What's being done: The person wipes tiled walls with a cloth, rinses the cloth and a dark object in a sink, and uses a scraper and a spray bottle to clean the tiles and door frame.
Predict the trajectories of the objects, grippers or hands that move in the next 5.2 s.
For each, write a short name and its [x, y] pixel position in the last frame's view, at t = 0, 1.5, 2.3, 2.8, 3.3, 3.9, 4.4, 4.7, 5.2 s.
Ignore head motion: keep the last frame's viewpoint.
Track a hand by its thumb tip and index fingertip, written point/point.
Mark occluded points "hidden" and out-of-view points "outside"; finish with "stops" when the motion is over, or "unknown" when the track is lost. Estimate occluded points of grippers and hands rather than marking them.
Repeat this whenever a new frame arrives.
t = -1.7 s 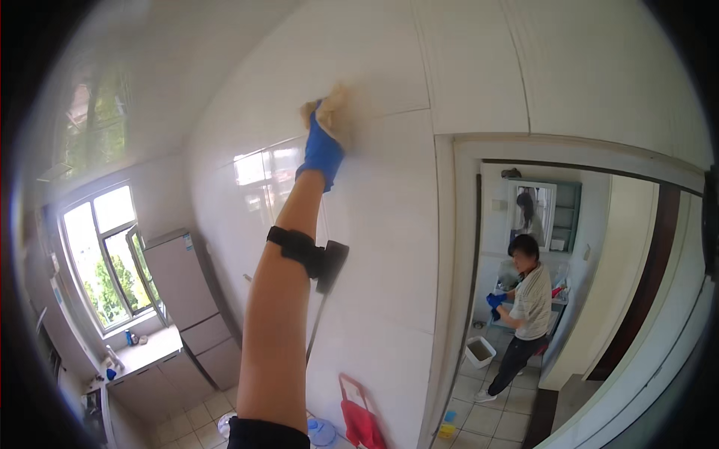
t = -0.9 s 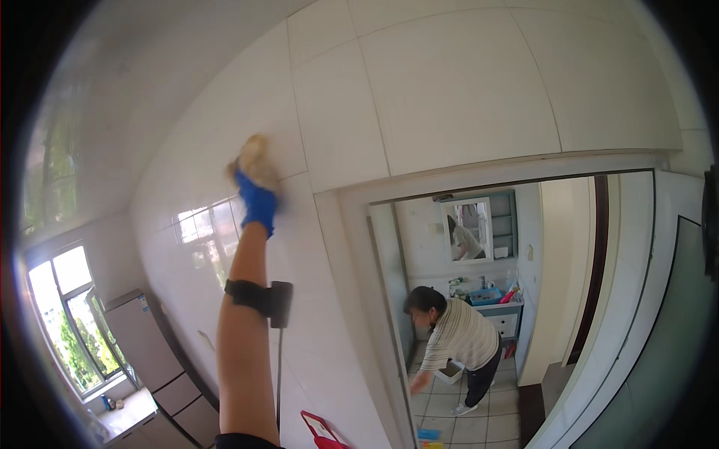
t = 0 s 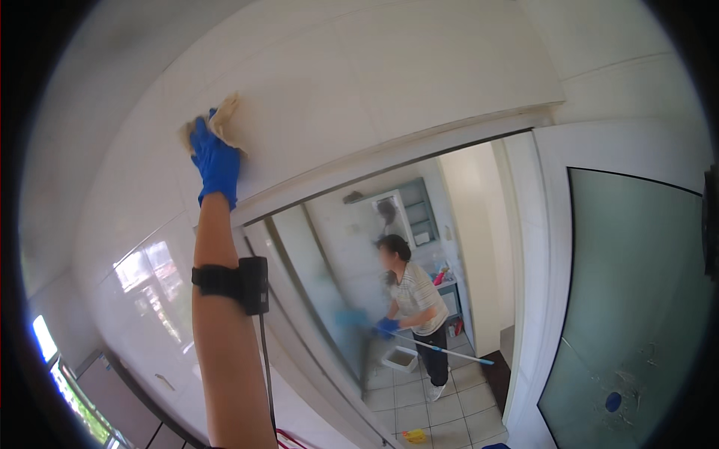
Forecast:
beige cleaning cloth: [220, 123] [540, 97] [209, 224] [249, 281] [293, 350] outside hidden outside outside
left hand: [231, 125]/[218, 110] [544, 124]/[554, 100] [211, 232]/[214, 207] [244, 286]/[235, 258] [286, 353]/[282, 339] outside unknown
right hand: outside outside/[490, 445] outside outside outside outside outside [492, 445]/[490, 444] outside

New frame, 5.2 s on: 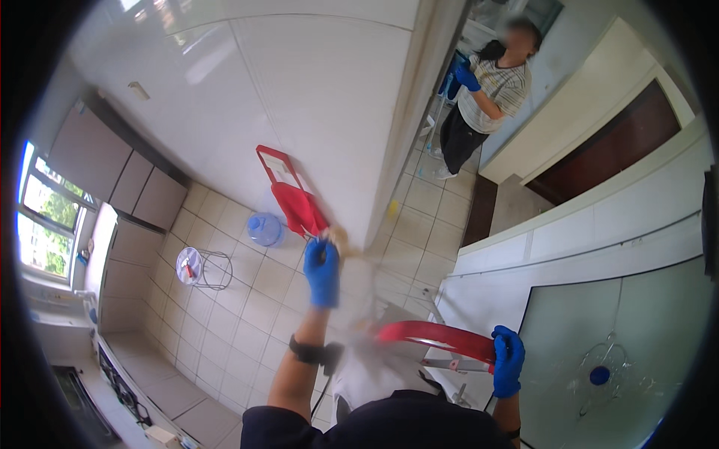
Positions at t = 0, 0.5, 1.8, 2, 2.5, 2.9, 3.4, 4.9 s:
beige cleaning cloth: [335, 241] [350, 72] [345, 36] outside [365, 119] [369, 116] [371, 172] hidden
left hand: [330, 246]/[328, 241] [373, 93]/[373, 69] [354, 54]/[370, 35] outside [396, 133]/[395, 118] [396, 126]/[393, 108] [385, 183]/[381, 178] [419, 298]/[420, 297]
right hand: [500, 340]/[498, 333] [504, 344]/[497, 342] [508, 341]/[498, 343] [508, 343]/[498, 344] [508, 346]/[497, 349] [509, 345]/[498, 350] [507, 346]/[499, 347] [491, 335]/[487, 340]

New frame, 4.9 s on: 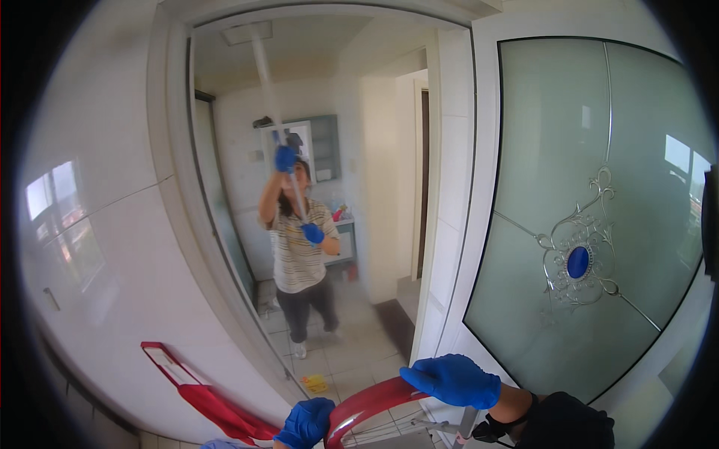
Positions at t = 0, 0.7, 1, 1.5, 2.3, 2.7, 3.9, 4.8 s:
left hand: [329, 409]/[334, 410] outside unknown
right hand: [406, 375]/[423, 385] [443, 316]/[432, 305] [443, 347]/[436, 325] outside unknown

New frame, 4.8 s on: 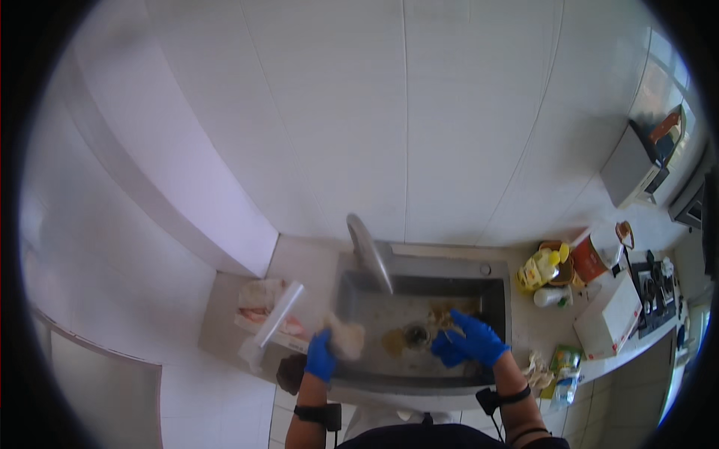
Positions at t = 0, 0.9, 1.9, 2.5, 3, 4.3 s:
beige cleaning cloth: [345, 337] [392, 334] [413, 333] [399, 344] [396, 340] hidden
left hand: [329, 331]/[333, 323] [372, 330]/[383, 327] [391, 330]/[396, 329] [392, 321]/[390, 321] [377, 332]/[373, 326] [384, 336]/[396, 335]
right hand: [450, 332]/[449, 319] [392, 288]/[382, 286] [394, 273]/[383, 278] [399, 326]/[394, 326] [415, 318]/[409, 317] [392, 334]/[401, 326]

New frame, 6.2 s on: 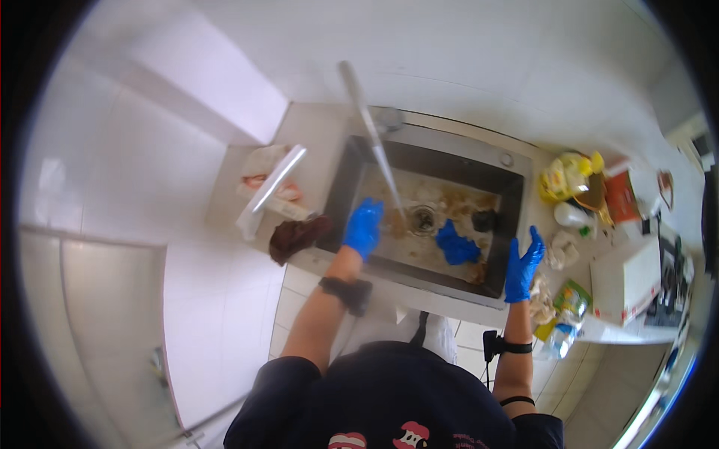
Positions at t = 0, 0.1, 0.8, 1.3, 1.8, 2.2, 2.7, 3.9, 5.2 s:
dark brown rag: [297, 237] [297, 237] [292, 218] [345, 198] [392, 182] [403, 186] [419, 191] hidden [413, 201]
left hand: [372, 211]/[376, 200] [365, 216]/[365, 205] [303, 214]/[300, 213] [429, 185]/[429, 186] [385, 208]/[379, 210] [408, 168]/[424, 171] [408, 173]/[416, 171] [406, 185]/[415, 185] [393, 187]/[405, 188]
right hand: [516, 242]/[535, 227] [491, 236]/[505, 220] [399, 180]/[402, 178] [430, 171]/[411, 177] [423, 171]/[409, 170] [410, 182]/[407, 181] [442, 206]/[443, 199] [420, 181]/[413, 177] [430, 184]/[417, 188]

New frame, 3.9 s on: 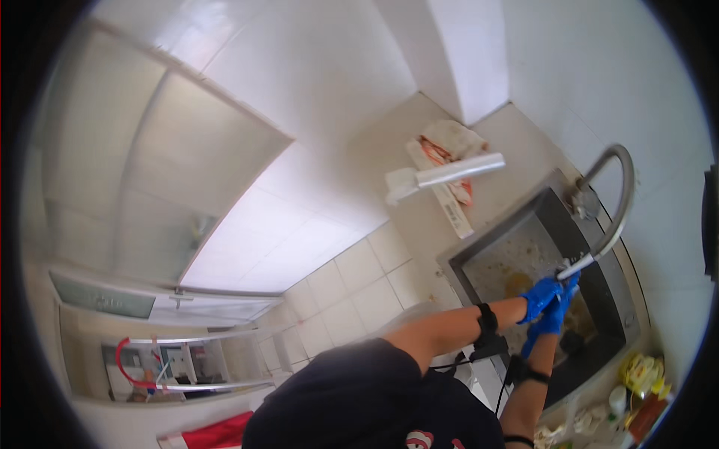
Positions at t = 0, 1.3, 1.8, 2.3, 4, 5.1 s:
dark brown rag: hidden [553, 299] [542, 298] [543, 285] hidden hidden
left hand: [559, 279]/[564, 283] [549, 272]/[555, 279] [538, 291]/[548, 269] [514, 273]/[515, 272] [544, 285]/[542, 286] [530, 284]/[532, 291]
right hand: [566, 279]/[563, 268] [574, 293]/[562, 286] [545, 301]/[543, 292] [537, 275]/[534, 274] [550, 282]/[561, 273] [545, 295]/[537, 289]

